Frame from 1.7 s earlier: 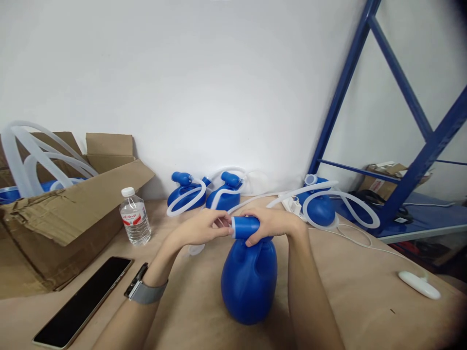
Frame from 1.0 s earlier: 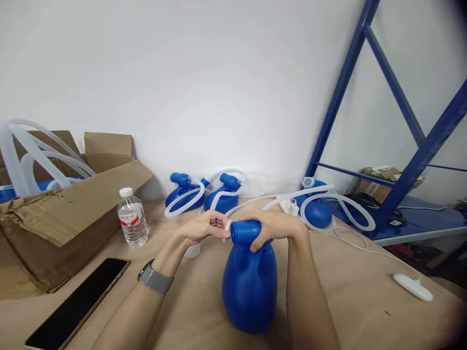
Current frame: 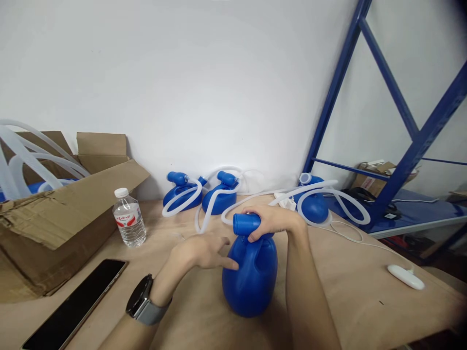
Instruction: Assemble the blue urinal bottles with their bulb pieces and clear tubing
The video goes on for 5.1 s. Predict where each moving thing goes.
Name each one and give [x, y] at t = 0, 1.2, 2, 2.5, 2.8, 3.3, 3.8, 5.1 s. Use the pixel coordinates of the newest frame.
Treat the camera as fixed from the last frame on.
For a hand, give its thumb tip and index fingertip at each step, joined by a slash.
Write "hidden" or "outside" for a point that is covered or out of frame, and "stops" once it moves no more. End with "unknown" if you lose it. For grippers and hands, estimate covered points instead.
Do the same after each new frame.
blue bulb piece with handle: [250, 225] [221, 201] [188, 178] [191, 178] [197, 178] [199, 179] [201, 181] [224, 206]
long clear tube: [350, 198] [361, 197] [364, 198] [367, 198] [370, 198] [375, 199] [376, 200] [367, 200]
left hand: [235, 268]/[228, 247] [222, 203]/[200, 192] [185, 175]/[171, 167] [189, 176]/[174, 169] [195, 178]/[179, 170] [199, 181]/[177, 174] [201, 181]/[184, 181] [216, 192]/[213, 202]
right hand: [249, 243]/[236, 219] [214, 214]/[213, 184] [225, 176]/[213, 188] [225, 173]/[218, 187] [232, 171]/[229, 186] [234, 170]/[228, 182] [237, 169]/[231, 180] [277, 161]/[273, 187]

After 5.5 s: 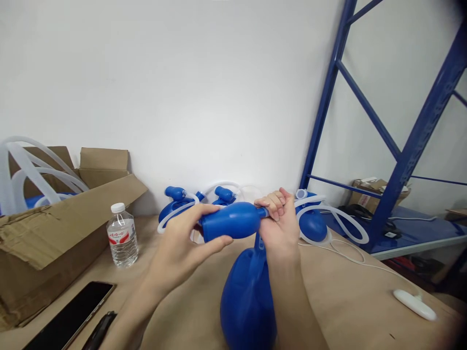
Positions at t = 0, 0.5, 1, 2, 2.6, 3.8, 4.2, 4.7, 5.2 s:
large blue urinal bottle: [247, 298] [247, 298] [247, 298] [252, 323] [245, 323] [250, 325] [247, 323] [245, 322] [247, 329]
blue bulb piece with handle: [232, 222] [222, 207] [218, 249] [203, 284] stops
long clear tube: [350, 219] [350, 220] [350, 221] [352, 220] [351, 220] [351, 219] [353, 229] stops
left hand: [226, 233]/[221, 212] [212, 232]/[220, 223] [219, 245]/[213, 245] [261, 271]/[248, 247] [253, 289]/[257, 255] [253, 288]/[253, 266] [250, 287]/[249, 265] [249, 288]/[249, 267] [250, 294]/[250, 267]
right hand: [275, 184]/[283, 207] [285, 191]/[294, 205] [256, 218]/[253, 214] [251, 243]/[254, 241] [258, 208]/[257, 228] [257, 221]/[258, 222] [251, 223]/[258, 232] [240, 220]/[251, 229] [235, 220]/[243, 232]

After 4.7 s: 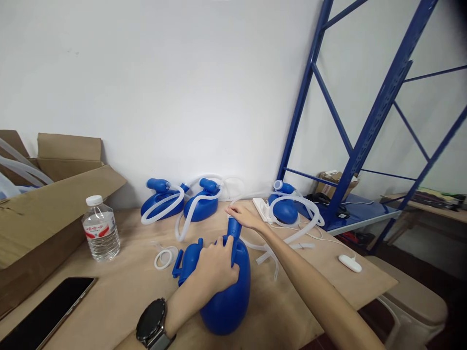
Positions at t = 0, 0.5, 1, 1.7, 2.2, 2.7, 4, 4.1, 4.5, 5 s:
large blue urinal bottle: [227, 289] [229, 294] [229, 293] [244, 268] [238, 257] [236, 246] [235, 235] stops
blue bulb piece with handle: [190, 261] [190, 261] [190, 261] [190, 261] [190, 261] [190, 261] [192, 262] [194, 263] [196, 268] [189, 267]
white plastic ring: [235, 218] [235, 218] [235, 218] [213, 230] [203, 227] [201, 220] [173, 259] [175, 261] [176, 268] [168, 262]
left hand: [231, 264]/[231, 247] [232, 269]/[232, 248] [232, 266]/[232, 247] [216, 222]/[212, 226] [217, 226]/[201, 232] [210, 217]/[195, 227] [179, 262]/[178, 251] [181, 264]/[180, 253] [185, 279]/[183, 258] [178, 258]/[177, 251]
right hand: [224, 208]/[234, 216] [220, 208]/[227, 219] [222, 206]/[225, 214] [213, 244]/[208, 229] [201, 247]/[210, 234] [208, 246]/[210, 230] [192, 276]/[187, 249] [194, 278]/[188, 252] [195, 285]/[188, 256] [192, 267]/[190, 243]

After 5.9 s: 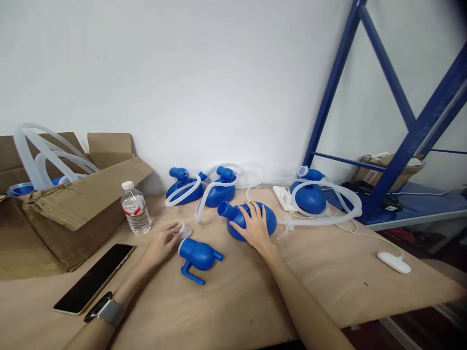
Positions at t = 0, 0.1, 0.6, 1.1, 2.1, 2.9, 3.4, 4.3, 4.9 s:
large blue urinal bottle: [251, 221] [252, 221] [251, 228] [250, 230] [252, 233] [251, 226] stops
blue bulb piece with handle: [198, 255] [198, 255] [198, 255] [198, 255] [198, 255] [198, 255] [202, 243] [203, 255] [210, 237]
white plastic ring: [180, 227] [180, 226] [219, 216] [221, 216] hidden [222, 211] stops
white plastic ring: [182, 246] [182, 246] [182, 246] [182, 246] [182, 246] [182, 246] [186, 236] [186, 243] [197, 227]
translucent plastic cap: [187, 231] [187, 231] [187, 231] [187, 231] [187, 231] [182, 229] [183, 232] [185, 240] [196, 225]
left hand: [182, 232]/[184, 233] [182, 229]/[183, 231] [219, 224]/[219, 228] [228, 222]/[226, 208] [235, 193]/[244, 204] [187, 223]/[188, 219] unknown
right hand: [233, 220]/[237, 207] [233, 219]/[237, 208] [246, 211]/[247, 207] [245, 211]/[248, 210] [240, 214]/[246, 214] [242, 209]/[244, 207] [197, 257]/[196, 228] [200, 265]/[193, 236] [205, 243]/[206, 222]

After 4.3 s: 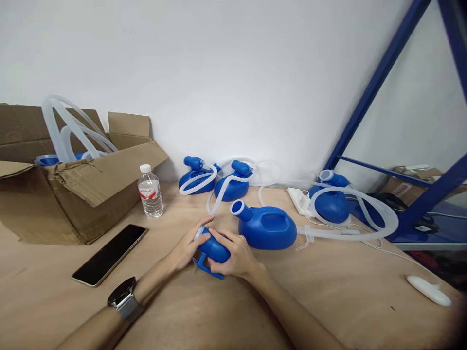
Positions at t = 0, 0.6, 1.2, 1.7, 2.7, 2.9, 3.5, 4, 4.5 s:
blue bulb piece with handle: [214, 248] [222, 231] [219, 235] [219, 235] [222, 236] [222, 235] [218, 237] [214, 240] [213, 239]
white plastic ring: [199, 234] [211, 219] [211, 221] [211, 220] [212, 224] [212, 224] [208, 230] [198, 227] hidden
translucent plastic cap: [198, 231] [210, 217] [209, 219] [209, 218] [211, 222] [211, 222] [207, 229] [197, 225] hidden
left hand: [208, 232]/[213, 218] [204, 224]/[203, 209] [210, 232]/[211, 230] [210, 232]/[211, 233] [212, 239]/[216, 233] [212, 238]/[215, 234] [211, 236]/[214, 219] [203, 225]/[204, 217] [200, 222]/[205, 220]
right hand: [211, 258]/[206, 228] [218, 236]/[219, 215] [211, 249]/[217, 217] [212, 251]/[217, 217] [215, 247]/[219, 218] [214, 246]/[218, 218] [209, 244]/[213, 217] [280, 225]/[278, 214] [306, 232]/[308, 236]

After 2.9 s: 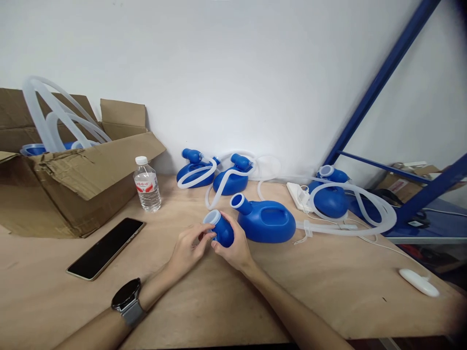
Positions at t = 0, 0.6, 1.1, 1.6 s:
blue bulb piece with handle: [222, 229] [217, 232] [213, 234] [212, 233]
white plastic ring: [212, 219] [208, 225] [197, 222] hidden
translucent plastic cap: [211, 217] [206, 224] [195, 220] hidden
left hand: [211, 233]/[215, 229] [210, 231]/[213, 214] [202, 220]/[203, 211] [199, 216]/[204, 214]
right hand: [214, 241]/[218, 212] [209, 239]/[212, 212] [281, 220]/[278, 209] [304, 227]/[306, 230]

